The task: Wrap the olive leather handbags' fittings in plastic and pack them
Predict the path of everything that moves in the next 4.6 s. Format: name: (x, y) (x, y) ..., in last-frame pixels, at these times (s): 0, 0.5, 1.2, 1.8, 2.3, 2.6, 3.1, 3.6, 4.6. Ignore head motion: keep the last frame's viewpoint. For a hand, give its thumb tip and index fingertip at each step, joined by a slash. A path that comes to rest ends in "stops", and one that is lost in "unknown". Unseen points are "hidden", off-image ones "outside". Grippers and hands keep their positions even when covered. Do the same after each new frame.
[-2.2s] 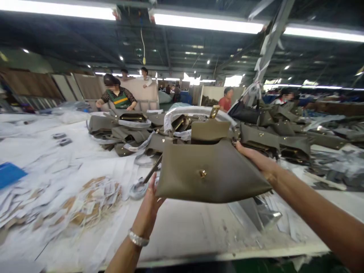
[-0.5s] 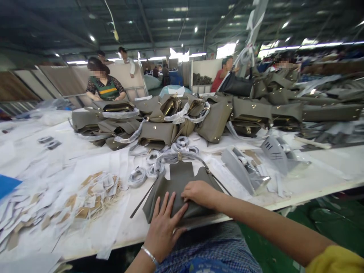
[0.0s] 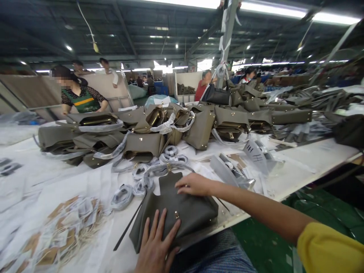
thin white wrapping sheet: hidden hidden hidden hidden hidden (199, 152) (186, 149) (170, 206) (176, 202)
left hand: (170, 240)/(180, 220) (168, 237)/(179, 219) (169, 240)/(180, 220) (168, 241)/(178, 220) (167, 241)/(177, 221) (167, 242)/(177, 221) (170, 243)/(178, 221) (174, 249)/(175, 227) (178, 226)/(178, 207)
right hand: (180, 189)/(177, 187) (204, 158)/(204, 157) (204, 155)/(204, 155) (203, 156)/(203, 152) unknown

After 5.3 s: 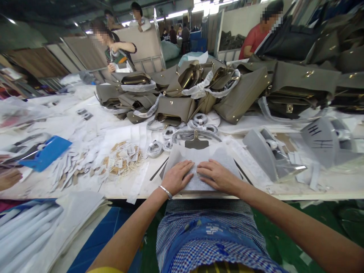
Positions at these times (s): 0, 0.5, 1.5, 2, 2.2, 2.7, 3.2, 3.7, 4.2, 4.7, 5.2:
olive leather handbag with gold clasp: (197, 158) (197, 158) (197, 158) (197, 157) (197, 159) (197, 157) (197, 160) (198, 162) (202, 165) (202, 168) (198, 164)
thin white wrapping sheet: (199, 167) (195, 162) (194, 135) (194, 135) (194, 136) (195, 132) (195, 135) (198, 137) (203, 141) (203, 150) (199, 168)
left hand: (192, 175)/(195, 164) (195, 180)/(198, 168) (188, 161)/(192, 154) (191, 157)/(187, 156) (191, 157)/(189, 156) (191, 156)/(188, 156) (191, 156)/(188, 155) (192, 157)/(192, 155) (196, 179)/(200, 162) (198, 179)/(201, 164) (196, 180)/(198, 168)
right hand: (202, 179)/(196, 174) (204, 179)/(197, 171) (210, 159)/(203, 153) (206, 156)/(207, 155) (205, 157)/(208, 157) (205, 154)/(209, 157) (204, 154)/(209, 157) (204, 154)/(210, 158) (204, 154)/(209, 157) (197, 137)/(196, 132) (206, 168)/(194, 165)

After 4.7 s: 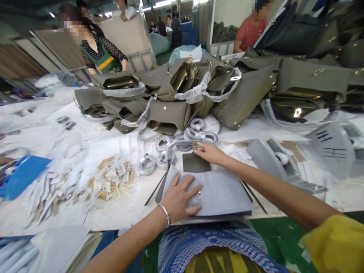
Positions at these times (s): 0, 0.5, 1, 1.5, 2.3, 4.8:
olive leather handbag with gold clasp: (205, 190) (199, 184) (199, 185) (200, 185) (197, 184) (199, 179)
thin white wrapping sheet: (209, 194) (203, 210) stops
left hand: (201, 207)/(203, 186) (199, 209)/(199, 190) (200, 212)/(195, 191) (196, 220)/(205, 210) (198, 219)/(207, 209) unknown
right hand: (196, 151)/(194, 143) (210, 191)/(195, 189) (208, 196)/(195, 191) (208, 197)/(195, 193) (201, 198)/(201, 195) (191, 113)/(190, 116)

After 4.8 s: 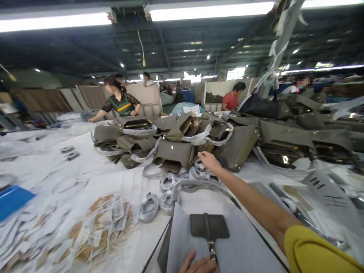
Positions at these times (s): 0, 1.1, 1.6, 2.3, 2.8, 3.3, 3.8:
white foam strip: hidden hidden hidden (220, 186) (210, 247) (209, 252) (208, 258)
olive handbag with plastic-wrapped handle: (218, 131) (199, 128) (209, 140) stops
right hand: (198, 153)/(197, 156) (200, 120)/(198, 119) unknown

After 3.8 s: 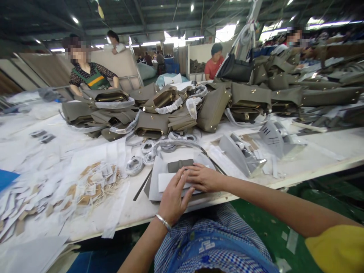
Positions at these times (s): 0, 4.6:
white foam strip: (176, 181) (173, 197)
right hand: (192, 189)/(181, 179) (216, 185)/(205, 175)

